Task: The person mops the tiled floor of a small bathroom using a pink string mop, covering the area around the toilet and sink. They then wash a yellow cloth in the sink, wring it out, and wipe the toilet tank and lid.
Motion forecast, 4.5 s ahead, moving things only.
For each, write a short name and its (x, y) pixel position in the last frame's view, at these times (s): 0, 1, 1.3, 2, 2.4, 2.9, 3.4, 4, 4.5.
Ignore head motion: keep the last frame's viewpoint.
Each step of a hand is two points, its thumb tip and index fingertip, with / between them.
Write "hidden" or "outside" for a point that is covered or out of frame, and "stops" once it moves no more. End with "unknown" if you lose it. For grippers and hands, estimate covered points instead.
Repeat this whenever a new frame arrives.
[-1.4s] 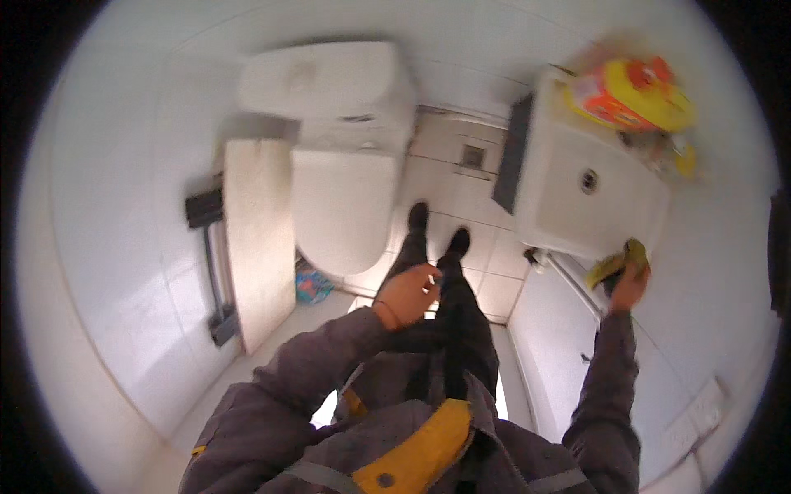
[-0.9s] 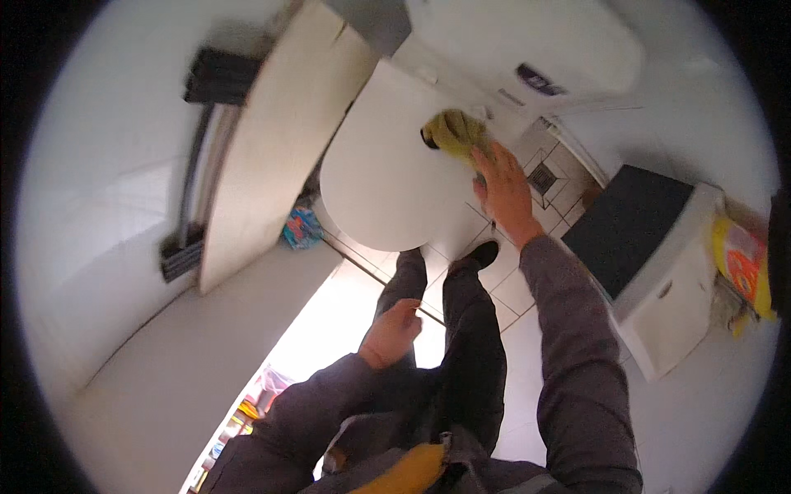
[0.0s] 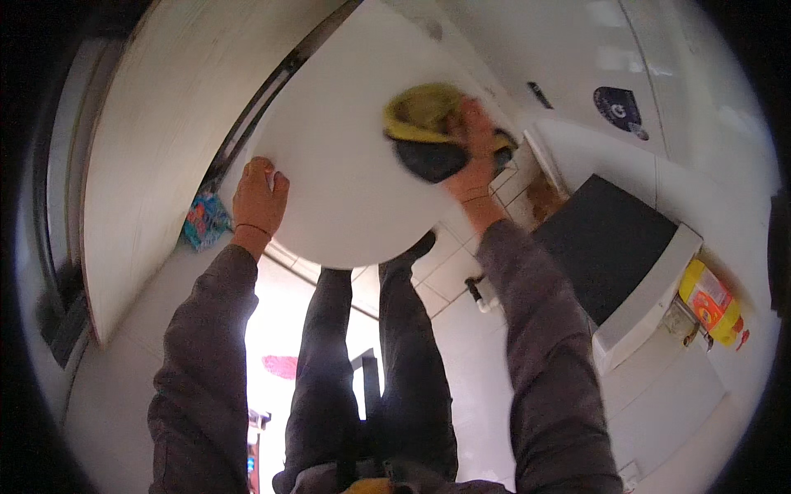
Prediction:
yellow cloth with black trim: (433, 128) (473, 166) (477, 174) (379, 220) (312, 159) (322, 104) (399, 238) (427, 94) (283, 201)
left hand: (280, 180)/(269, 178) (274, 155)/(256, 161) (272, 154)/(253, 160) (292, 155)/(269, 163) (267, 170)/(266, 164) (266, 140)/(265, 140) (283, 145)/(264, 140) (251, 158)/(237, 154) (276, 235)/(278, 239)
right hand: (448, 134)/(455, 106) (465, 167)/(472, 144) (477, 173)/(494, 150) (386, 224)/(389, 207) (294, 206)/(288, 174) (301, 141)/(299, 108) (398, 275)/(388, 272) (408, 87)/(422, 56) (290, 243)/(274, 226)

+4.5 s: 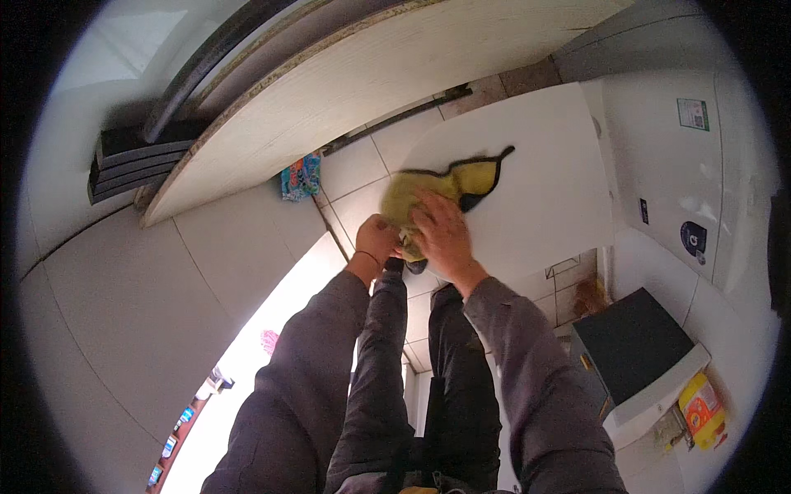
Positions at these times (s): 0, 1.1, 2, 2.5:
yellow cloth with black trim: (433, 195) (432, 231) (706, 331) (725, 276)
left hand: (397, 221)/(393, 226) (424, 153)/(413, 118) (350, 276)/(345, 245) (364, 353)/(358, 330)
right hand: (417, 234)/(415, 212) (407, 273)/(409, 260) (716, 350)/(730, 327) (716, 294)/(730, 286)

